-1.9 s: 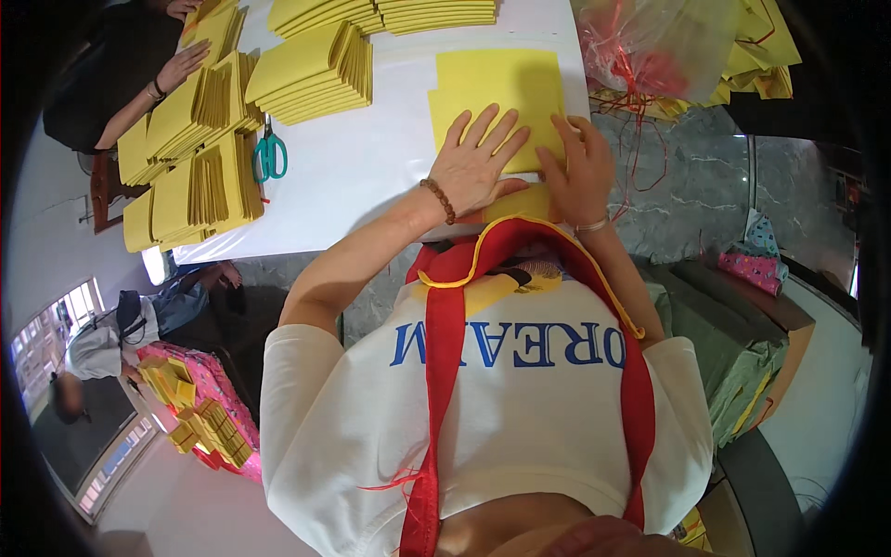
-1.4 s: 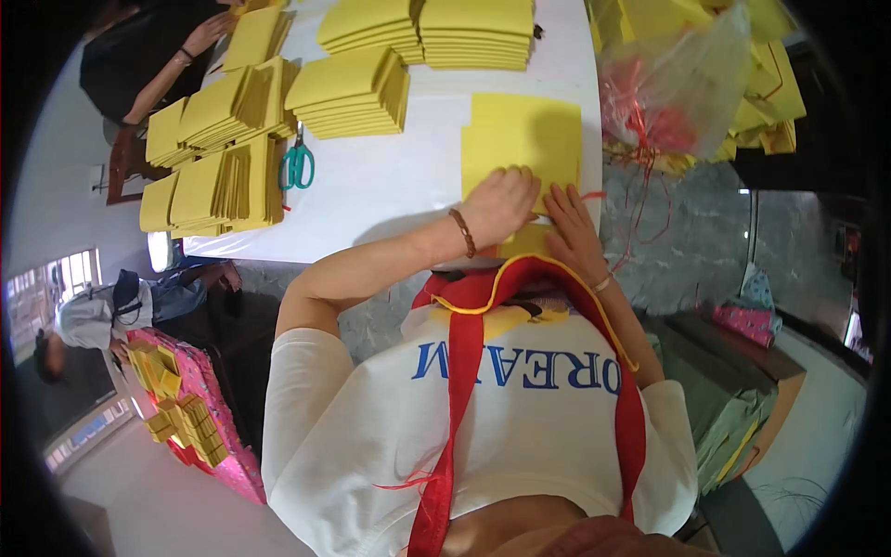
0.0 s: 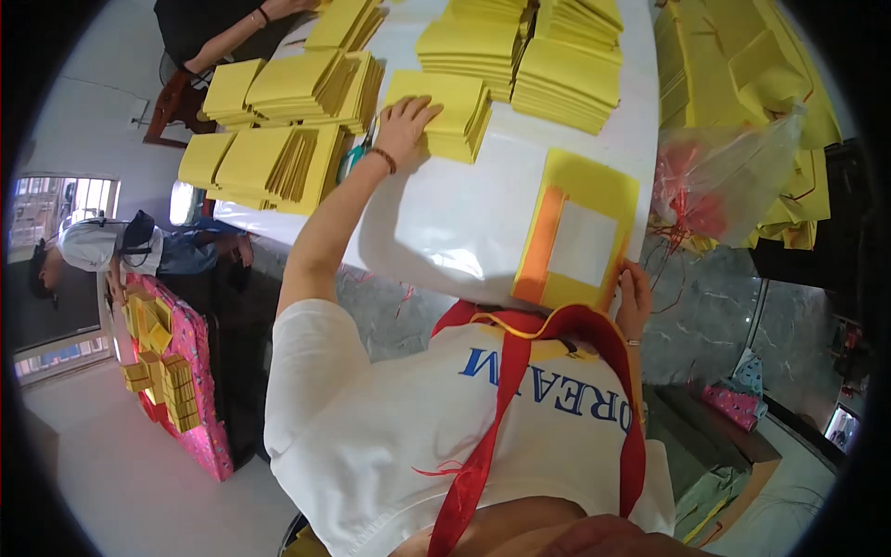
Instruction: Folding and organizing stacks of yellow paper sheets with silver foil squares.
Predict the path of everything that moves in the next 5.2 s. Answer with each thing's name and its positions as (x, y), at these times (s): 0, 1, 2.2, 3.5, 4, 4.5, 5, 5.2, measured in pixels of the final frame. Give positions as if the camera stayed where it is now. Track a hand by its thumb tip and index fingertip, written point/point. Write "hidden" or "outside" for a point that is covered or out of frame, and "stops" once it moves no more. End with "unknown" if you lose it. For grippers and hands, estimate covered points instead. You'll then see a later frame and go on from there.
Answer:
stack of yellow sheets with silver foil: (578, 234) (572, 232) (577, 257) (564, 316) stops
yellow foil paper bundle: hidden hidden hidden (584, 267) (583, 263) (585, 262) (579, 289) (574, 285)
left hand: (415, 131)/(440, 106) (519, 199)/(521, 181) (547, 240)/(535, 204) (544, 290)/(543, 288) (544, 288)/(542, 288) (533, 302)/(563, 269) (522, 296)/(553, 293) (535, 287)/(538, 278)
right hand: (627, 274)/(623, 262) (631, 251)/(626, 232) (618, 269)/(621, 248) (625, 311)/(606, 295) (597, 319)/(604, 294) (602, 302)/(608, 290) (601, 317)/(600, 301) (599, 314)/(602, 290)

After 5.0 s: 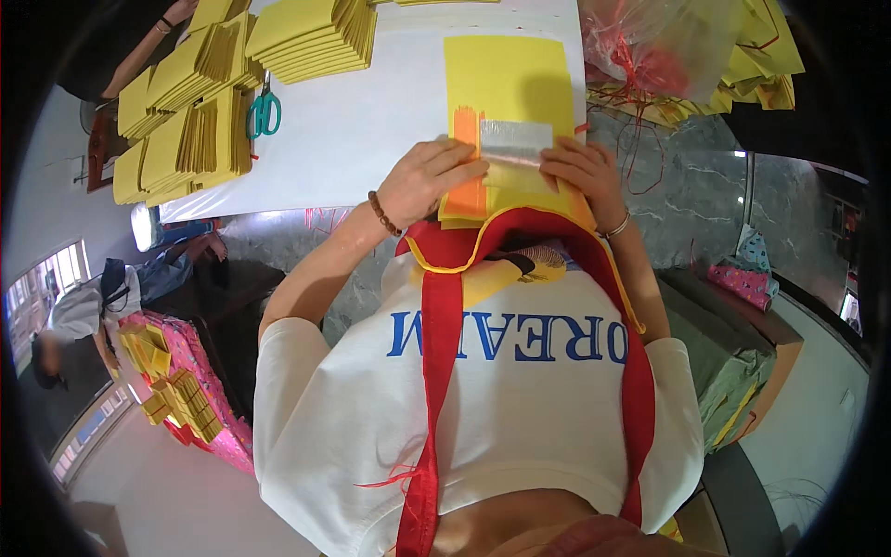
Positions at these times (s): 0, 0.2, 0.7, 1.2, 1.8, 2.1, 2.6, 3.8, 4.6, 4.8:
yellow foil paper bundle: (512, 153) (507, 152) (506, 120) (508, 117) (509, 122) (509, 117) (467, 88) (343, 112) stops
left hand: (450, 180)/(485, 166) (463, 166)/(467, 157) (466, 120)/(464, 114) (480, 117)/(479, 83) (527, 169)/(536, 114) (530, 166)/(532, 112) (446, 115)/(463, 73) (402, 139)/(406, 122) (472, 162)/(473, 161) (465, 169)/(473, 159)
right hand: (557, 185)/(549, 165) (552, 181)/(548, 153) (549, 142)/(558, 113) (548, 139)/(557, 111) (528, 178)/(542, 138) (531, 177)/(545, 135) (604, 149)/(583, 123) (549, 159)/(547, 144) (571, 153)/(550, 142) (553, 162)/(548, 141)

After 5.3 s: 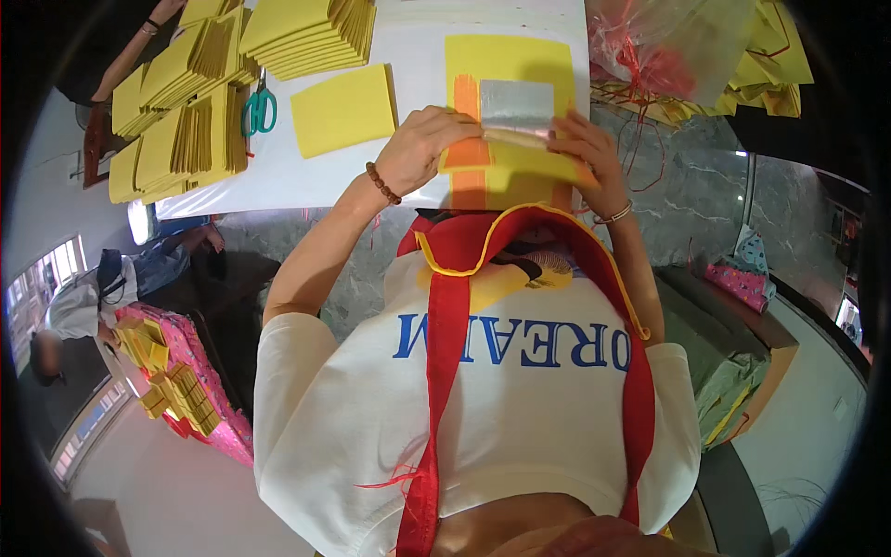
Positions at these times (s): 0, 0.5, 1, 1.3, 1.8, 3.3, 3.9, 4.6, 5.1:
yellow foil paper bundle: (515, 134) (514, 78) (512, 77) (512, 75) (513, 76) (345, 110) (339, 107) stops
left hand: (450, 141)/(480, 130) (469, 78)/(461, 90) (466, 75)/(454, 69) (526, 118)/(528, 71) (526, 129)/(532, 80) (363, 139)/(358, 101) (362, 135)/(376, 111) (477, 201)/(487, 183) (475, 180)/(479, 176)
right hand: (559, 159)/(555, 140) (559, 99)/(572, 83) (556, 97)/(569, 81) (556, 96)/(563, 85) (533, 146)/(545, 108) (576, 134)/(571, 110) (574, 144)/(575, 119) (550, 163)/(549, 147) (574, 145)/(559, 124)

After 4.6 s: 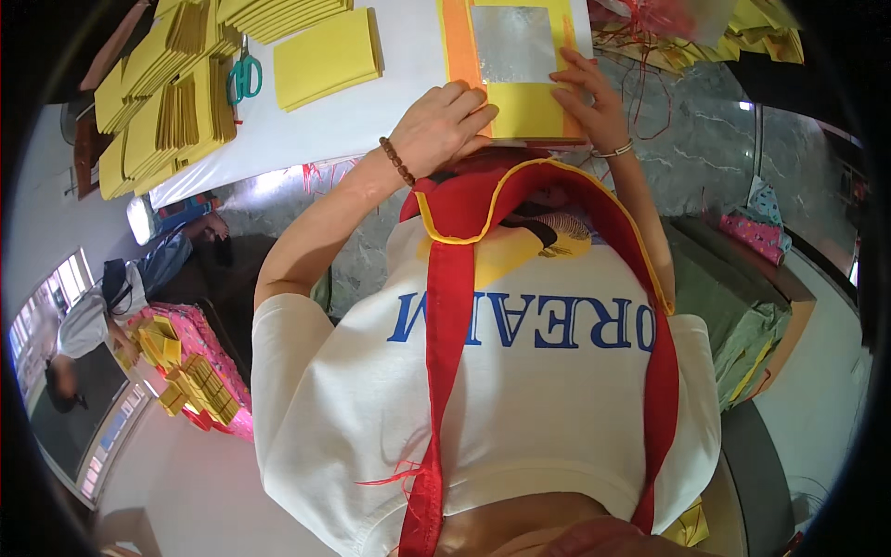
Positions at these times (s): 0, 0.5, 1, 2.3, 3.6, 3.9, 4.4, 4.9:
yellow foil paper bundle: (512, 56) (517, 53) (514, 53) (508, 42) (507, 46) (506, 43) (378, 10) (327, 54)
left hand: (483, 134)/(492, 113) (479, 110)/(483, 107) (476, 97)/(475, 103) (459, 71)/(454, 73) (534, 105)/(539, 55) (526, 99)/(531, 54) (364, 48)/(376, 6) (334, 80)/(340, 48)
right hand: (558, 93)/(555, 76) (581, 71)/(562, 53) (570, 82)/(554, 70) (558, 71)/(560, 47) (531, 128)/(537, 80) (547, 113)/(545, 76) (609, 92)/(588, 62) (600, 80)/(580, 66)

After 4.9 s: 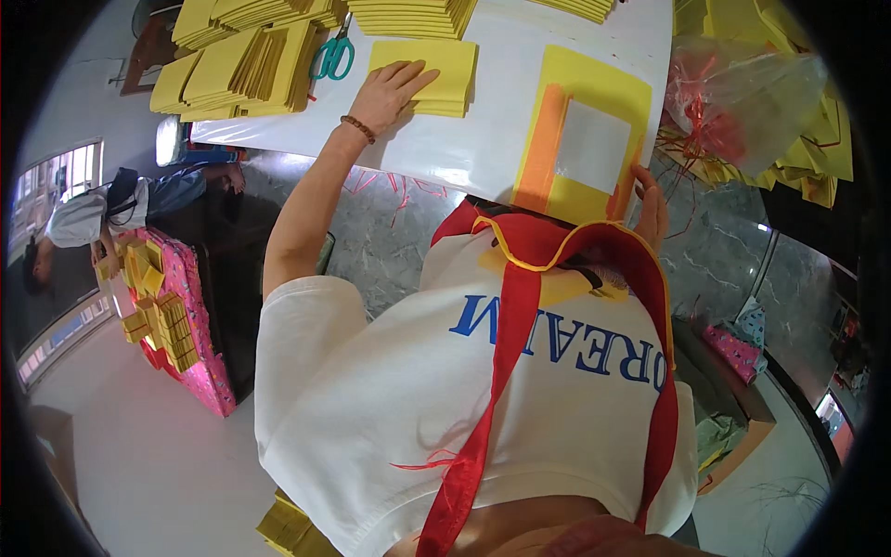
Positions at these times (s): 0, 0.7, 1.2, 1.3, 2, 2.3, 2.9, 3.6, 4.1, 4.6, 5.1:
yellow foil paper bundle: hidden hidden (585, 147) (587, 147) (586, 147) (587, 145) (587, 144) (587, 143) (589, 140) (582, 179) (582, 146)
left hand: (416, 99)/(434, 71) (434, 94)/(442, 80) (533, 210)/(551, 188) (537, 203)/(550, 186) (539, 202)/(554, 191) (545, 176)/(542, 172) (547, 167)/(541, 168) (544, 167)/(540, 170) (524, 178)/(559, 144) (515, 179)/(554, 173) (538, 146)/(536, 142)
right hand: (647, 190)/(634, 171) (608, 190)/(613, 178) (605, 187)/(608, 175) (613, 186)/(607, 176) (647, 182)/(609, 168) (650, 179)/(610, 165) (653, 180)/(611, 166) (650, 182)/(614, 163) (611, 188)/(611, 172) (608, 213)/(611, 192) (619, 176)/(628, 155)

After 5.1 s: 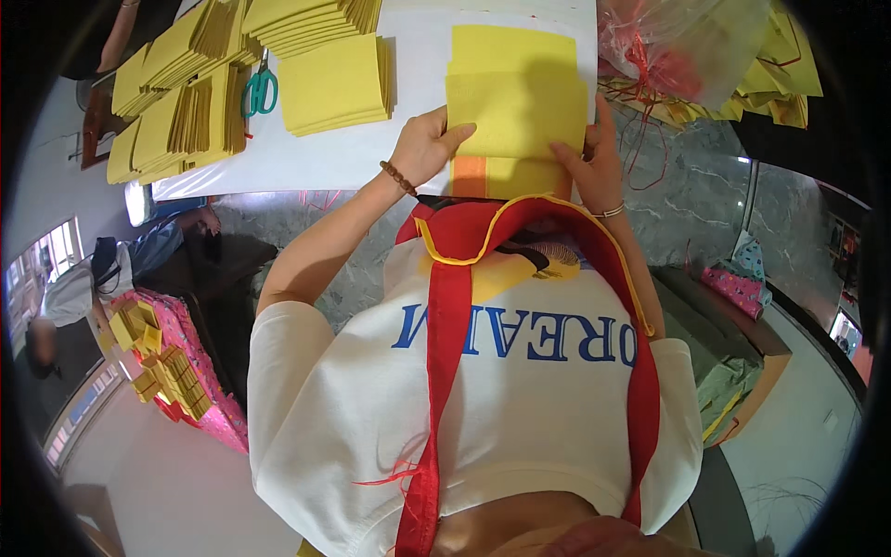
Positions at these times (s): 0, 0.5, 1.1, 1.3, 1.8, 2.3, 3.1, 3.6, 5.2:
yellow foil paper bundle: (515, 117) (515, 107) (514, 104) (515, 104) (516, 105) (517, 106) (350, 57) (339, 85) (333, 87)
left hand: (470, 128)/(469, 124) (470, 113)/(464, 111) (464, 107)/(453, 101) (488, 109)/(482, 75) (535, 144)/(542, 99) (525, 152)/(538, 110) (334, 83)/(345, 49) (335, 102)/(348, 74) (482, 176)/(484, 167)
right hand: (560, 139)/(567, 115) (552, 134)/(562, 108) (553, 124)/(559, 99) (552, 124)/(560, 100) (550, 137)/(568, 110) (522, 182)/(543, 133) (611, 148)/(594, 127) (605, 147)/(585, 131) (580, 150)/(559, 141)

